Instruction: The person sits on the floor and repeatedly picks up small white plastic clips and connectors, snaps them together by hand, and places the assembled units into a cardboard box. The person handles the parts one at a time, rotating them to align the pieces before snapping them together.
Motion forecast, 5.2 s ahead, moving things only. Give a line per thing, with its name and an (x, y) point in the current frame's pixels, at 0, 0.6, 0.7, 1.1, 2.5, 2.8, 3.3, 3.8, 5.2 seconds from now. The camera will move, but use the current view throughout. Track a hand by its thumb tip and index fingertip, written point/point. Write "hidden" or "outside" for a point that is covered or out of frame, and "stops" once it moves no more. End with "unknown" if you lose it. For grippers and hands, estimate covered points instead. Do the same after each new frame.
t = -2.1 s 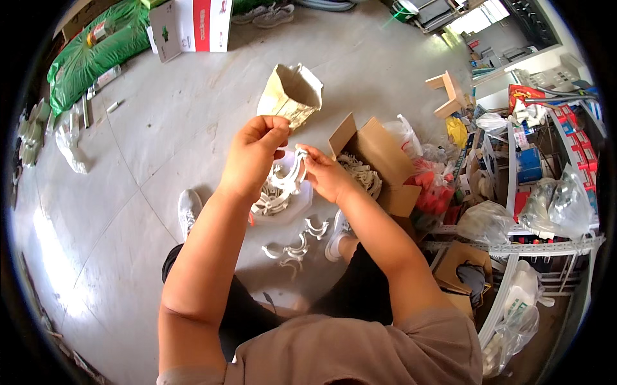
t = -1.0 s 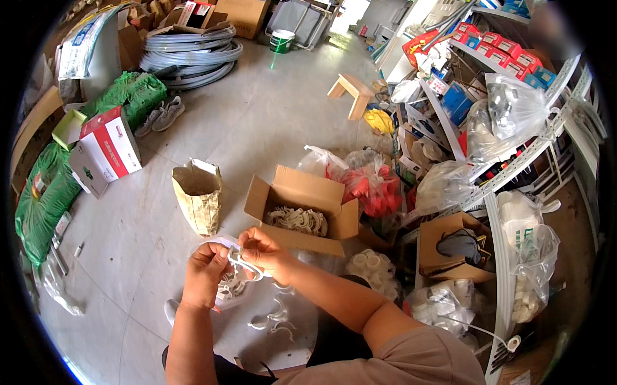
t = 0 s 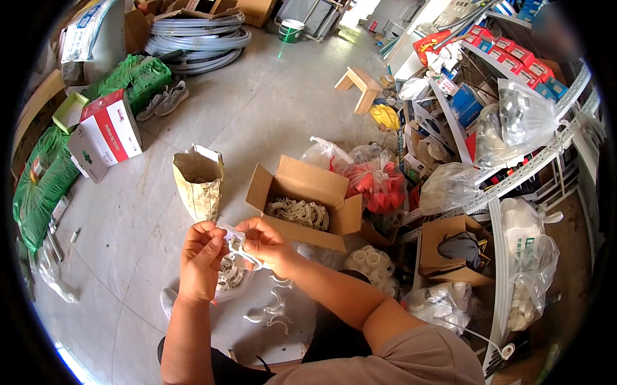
white plastic pipe clamp: (243, 252) (249, 257) (258, 258) (270, 242) (239, 243) (238, 243) (240, 244) (240, 242) (246, 253)
left hand: (218, 236)/(213, 230) (226, 250)/(221, 246) (229, 248)/(226, 239) (226, 243)/(228, 238) (224, 235)/(229, 244) (224, 234)/(229, 243) (221, 235)/(222, 231) (222, 233)/(221, 225) (232, 246)/(232, 240)
right hand: (245, 242)/(237, 230) (249, 246)/(240, 230) (259, 240)/(246, 224) (284, 211)/(265, 203) (244, 243)/(239, 243) (245, 245)/(239, 244) (245, 248)/(241, 244) (247, 244)/(243, 240) (250, 254)/(244, 251)

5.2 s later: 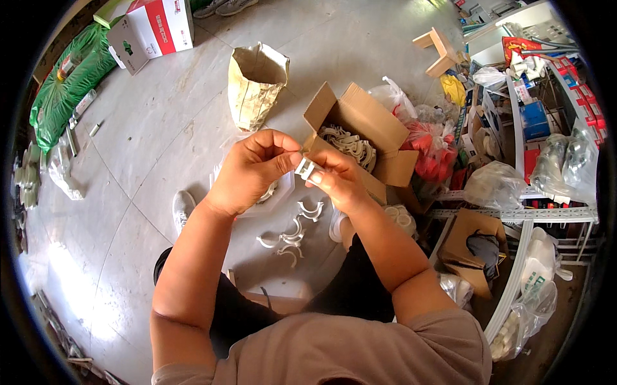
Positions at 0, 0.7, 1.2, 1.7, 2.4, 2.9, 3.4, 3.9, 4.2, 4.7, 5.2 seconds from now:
white plastic pipe clamp: hidden hidden hidden (278, 162) (305, 164) (304, 166) (306, 163) (308, 158) (313, 154) (315, 168) (307, 170)
left hand: (295, 158)/(296, 150) (218, 127)/(228, 123) (209, 128)/(219, 129) (263, 154)/(258, 142) (295, 183)/(293, 166) (298, 186)/(293, 178) (302, 200)/(298, 162) (297, 186)/(302, 167) (299, 179)/(304, 167) (282, 135)/(284, 147) (286, 144)/(287, 153)
right hand: (312, 174)/(304, 168) (326, 145)/(328, 135) (271, 177)/(270, 174) (278, 140)/(277, 141) (307, 155)/(298, 140) (307, 148)/(296, 143) (317, 144)/(305, 136) (322, 139)/(302, 138) (327, 139)/(311, 137) (326, 142)/(310, 150) (313, 146)/(297, 152)

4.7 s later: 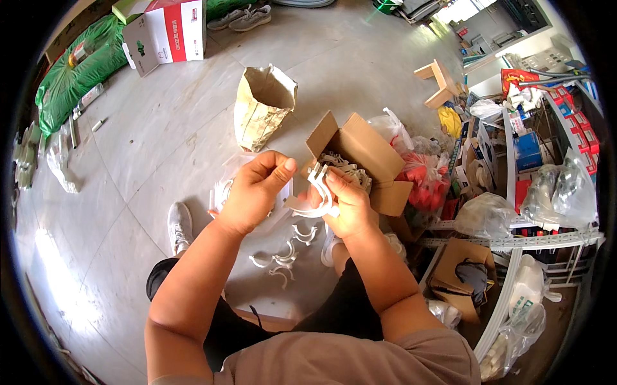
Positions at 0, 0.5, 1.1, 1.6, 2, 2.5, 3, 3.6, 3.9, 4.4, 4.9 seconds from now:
white plastic pipe clamp: (320, 195) (312, 197) (314, 196) (314, 196) (315, 197) (315, 198) (316, 202) (318, 210) (322, 216) (337, 192) (346, 183)
left hand: (292, 162)/(292, 173) (295, 172)/(294, 180) (294, 171)/(295, 166) (296, 170)/(297, 165) (294, 168)/(292, 161) (295, 174)/(293, 165) (296, 171)/(292, 164) (298, 182)/(294, 174) (297, 186)/(301, 185) (295, 178)/(295, 164) (316, 203)/(312, 166)
right hand: (332, 172)/(316, 178) (320, 175)/(304, 179) (322, 175)/(309, 181) (322, 173)/(308, 181) (323, 173)/(311, 183) (322, 175)/(314, 186) (325, 172)/(313, 184) (326, 172)/(312, 190) (325, 176)/(315, 198) (350, 158)/(339, 171) (367, 157)/(358, 162)

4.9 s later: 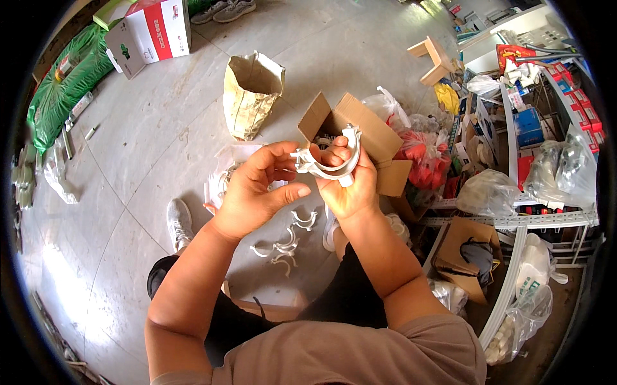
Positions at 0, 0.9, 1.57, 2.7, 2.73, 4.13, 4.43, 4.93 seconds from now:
white plastic pipe clamp: (337, 166) (311, 157) (298, 173) (314, 204) (313, 205) (333, 149) (333, 149) hidden
left hand: (304, 189)/(298, 150) (263, 153)/(263, 124) (286, 161)/(287, 163) (286, 171)/(284, 153) (287, 171)/(284, 153) (196, 147)/(200, 141) (179, 152)/(183, 145) (170, 158)/(174, 156)
right hand: (358, 136)/(348, 143) (335, 157)/(314, 147) (297, 178)/(295, 174) (317, 162)/(306, 186) (317, 162)/(306, 186) (304, 149)/(305, 139) (254, 183)/(254, 182) (242, 175)/(243, 173)

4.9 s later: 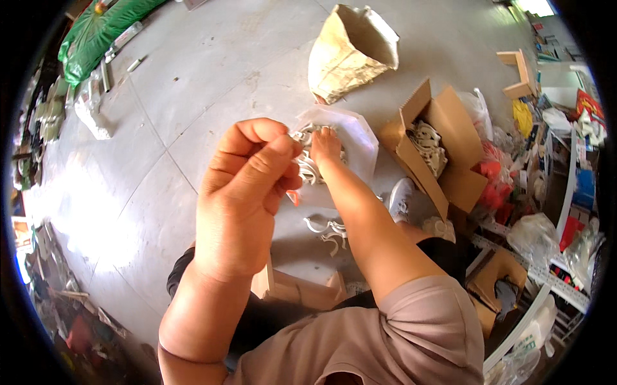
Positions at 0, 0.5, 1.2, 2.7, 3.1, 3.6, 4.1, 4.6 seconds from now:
white plastic pipe clamp: hidden hidden (423, 151) (457, 218) (446, 217) (449, 221) (476, 199) (442, 182)
left hand: (276, 141)/(283, 137) (277, 142)/(281, 143) (411, 173)/(411, 144) (446, 175)/(440, 180) (450, 180)/(441, 187) (446, 188)/(443, 186) (450, 227)/(458, 198) (448, 202)/(447, 178)
right hand: (316, 139)/(317, 138) (319, 143)/(317, 141) (438, 145)/(441, 140) (481, 193)/(459, 196) (462, 192)/(446, 193) (469, 192)/(446, 195) (500, 165)/(493, 175) (444, 195)/(443, 179)

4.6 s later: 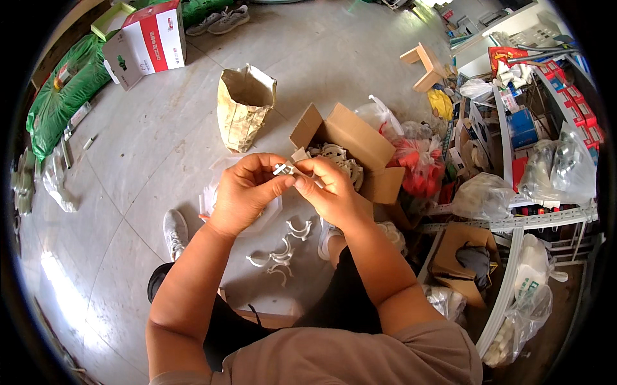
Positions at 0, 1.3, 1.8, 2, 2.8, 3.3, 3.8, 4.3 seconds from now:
white plastic pipe clamp: (287, 170) (285, 185) (286, 188) (286, 188) (286, 188) (283, 189) (291, 210) (306, 192)
left hand: (290, 181)/(287, 165) (265, 173)/(267, 179) (269, 174)/(269, 170) (269, 176)/(267, 172) (270, 177)/(267, 168) (269, 179)/(264, 175) (268, 184)/(262, 182) (223, 147)/(223, 144)
right hand: (296, 181)/(297, 170) (288, 187)/(297, 184) (290, 194)/(297, 186) (291, 195)/(297, 187) (292, 195)/(296, 190) (289, 195)/(291, 190) (293, 176)/(284, 183) (322, 158)/(310, 169)

